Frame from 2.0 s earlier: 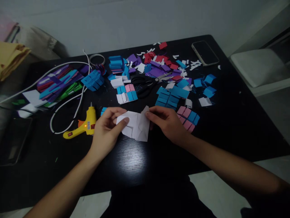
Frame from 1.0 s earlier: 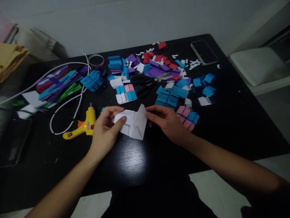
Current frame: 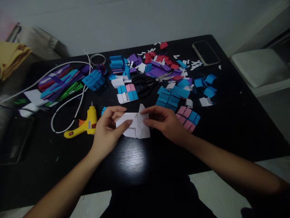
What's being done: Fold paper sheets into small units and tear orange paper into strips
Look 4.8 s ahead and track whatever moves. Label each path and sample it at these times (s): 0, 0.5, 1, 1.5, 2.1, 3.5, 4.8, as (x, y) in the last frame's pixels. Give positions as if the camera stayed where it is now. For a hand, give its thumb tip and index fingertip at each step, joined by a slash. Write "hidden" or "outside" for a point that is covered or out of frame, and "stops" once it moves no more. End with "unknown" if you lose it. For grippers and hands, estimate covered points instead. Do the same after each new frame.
white folded paper: (135, 125) (135, 125) (138, 133) (141, 129) (138, 127) (139, 128) (144, 129)
left hand: (132, 121)/(126, 111) (132, 119)/(125, 111) (139, 129)/(135, 117) (135, 128)/(134, 120) (131, 123)/(129, 117) (129, 124)/(132, 120) (137, 132)/(138, 122)
right hand: (142, 122)/(140, 114) (143, 124)/(140, 110) (139, 128)/(136, 117) (147, 118)/(142, 115) (137, 134)/(135, 116) (148, 118)/(141, 118) (151, 117)/(148, 114)

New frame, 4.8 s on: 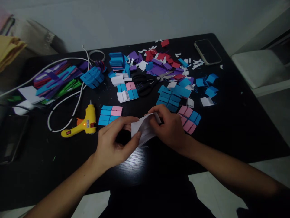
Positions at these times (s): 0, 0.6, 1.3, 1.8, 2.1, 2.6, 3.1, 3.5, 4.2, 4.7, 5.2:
white folded paper: (145, 128) (140, 127) (133, 126) (132, 126) (131, 127) (132, 126) (140, 122) (140, 125) (140, 122) (144, 119) (142, 140)
left hand: (137, 132)/(138, 121) (125, 119)/(134, 116) (128, 120)/(126, 117) (130, 120)/(130, 121) (126, 114)/(126, 119) (121, 111)/(123, 113) (127, 113)/(126, 116) (131, 116)/(129, 117) (130, 114)/(128, 115) (133, 118)/(129, 116) (136, 124)/(137, 120)
right hand: (151, 116)/(149, 114) (151, 118)/(144, 115) (141, 124)/(141, 123) (141, 121)/(141, 119) (140, 121)/(143, 120) (142, 119)/(145, 117) (148, 108)/(148, 106) (144, 115)/(144, 112) (147, 109)/(147, 110) (150, 104)/(151, 106) (137, 124)/(139, 124)

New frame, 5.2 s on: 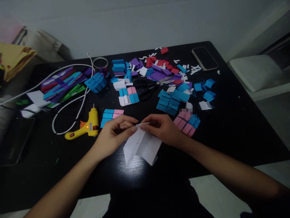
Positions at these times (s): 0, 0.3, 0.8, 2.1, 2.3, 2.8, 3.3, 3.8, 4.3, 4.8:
white folded paper: (142, 143) (142, 142) (143, 145) (140, 146) (141, 131) (138, 142) (138, 142) (138, 142) (144, 131) (142, 136)
left hand: (137, 126)/(137, 123) (138, 127)/(136, 128) (134, 129)/(138, 131) (139, 128)/(137, 121) (137, 125)/(133, 122) (140, 131)/(136, 128) (134, 128)/(138, 130) (138, 129)/(138, 132) (134, 124)/(132, 129) (139, 127)/(136, 125)
right hand: (138, 127)/(140, 127) (138, 136)/(141, 127) (140, 131)/(142, 127) (138, 141)/(142, 127) (142, 126)/(146, 113) (138, 128)/(141, 129) (142, 127)/(141, 127) (137, 137)/(140, 126) (147, 110)/(143, 118) (139, 128)/(141, 128)

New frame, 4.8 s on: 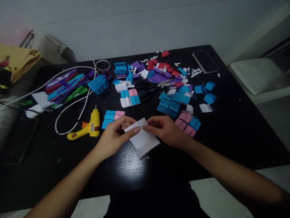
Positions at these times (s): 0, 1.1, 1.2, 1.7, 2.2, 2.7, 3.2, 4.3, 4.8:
white folded paper: (143, 137) (132, 125) (133, 126) (137, 126) (139, 123) (142, 128) (147, 138) (148, 140) (148, 140)
left hand: (140, 129)/(137, 126) (127, 115)/(125, 119) (129, 116)/(126, 121) (135, 121)/(125, 113) (140, 131)/(138, 119) (142, 133)/(140, 125) (139, 146)/(143, 138) (143, 148)/(148, 139) (142, 148)/(148, 138)
right hand: (140, 130)/(142, 129) (142, 129)/(141, 114) (141, 130)/(142, 117) (146, 124)/(143, 122) (141, 132)/(144, 118) (147, 134)/(143, 122) (152, 142)/(146, 133) (154, 142)/(144, 134) (153, 142)/(144, 135)

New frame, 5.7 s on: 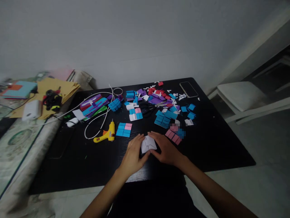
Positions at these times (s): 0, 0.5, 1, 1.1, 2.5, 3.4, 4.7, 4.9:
left hand: (147, 151)/(146, 138) (148, 154)/(146, 139) (143, 153)/(146, 140) (143, 154)/(147, 142) (140, 156)/(138, 142) (139, 149)/(141, 137) (112, 135)/(116, 126) (105, 138)/(106, 127)
right hand: (151, 150)/(147, 135) (151, 153)/(145, 137) (158, 152)/(149, 140) (159, 151)/(149, 141) (150, 149)/(154, 141) (151, 151)/(149, 135) (141, 146)/(138, 142) (147, 141)/(142, 137)

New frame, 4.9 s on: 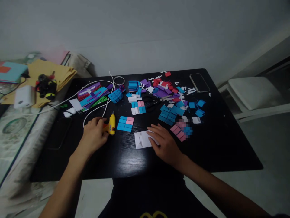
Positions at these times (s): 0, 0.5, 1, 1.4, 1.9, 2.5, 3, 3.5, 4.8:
yellow hot glue gun: (110, 126) (106, 125) (118, 136) (127, 137) (129, 135) (122, 136) (121, 141) (121, 148) (100, 133)
left hand: (105, 131)/(106, 120) (103, 133)/(103, 124) (118, 142)/(116, 141) (127, 142)/(121, 145) (128, 141)/(122, 144) (122, 142)/(113, 147) (122, 147)/(115, 152) (122, 154)/(116, 157) (98, 141)/(98, 134)
right hand: (150, 139)/(144, 134) (146, 148)/(136, 142) (141, 152)/(137, 141) (139, 153)/(137, 141) (140, 152)/(138, 141) (143, 148)/(137, 142) (142, 146)/(137, 142) (141, 144)/(138, 143) (140, 143)/(140, 143)

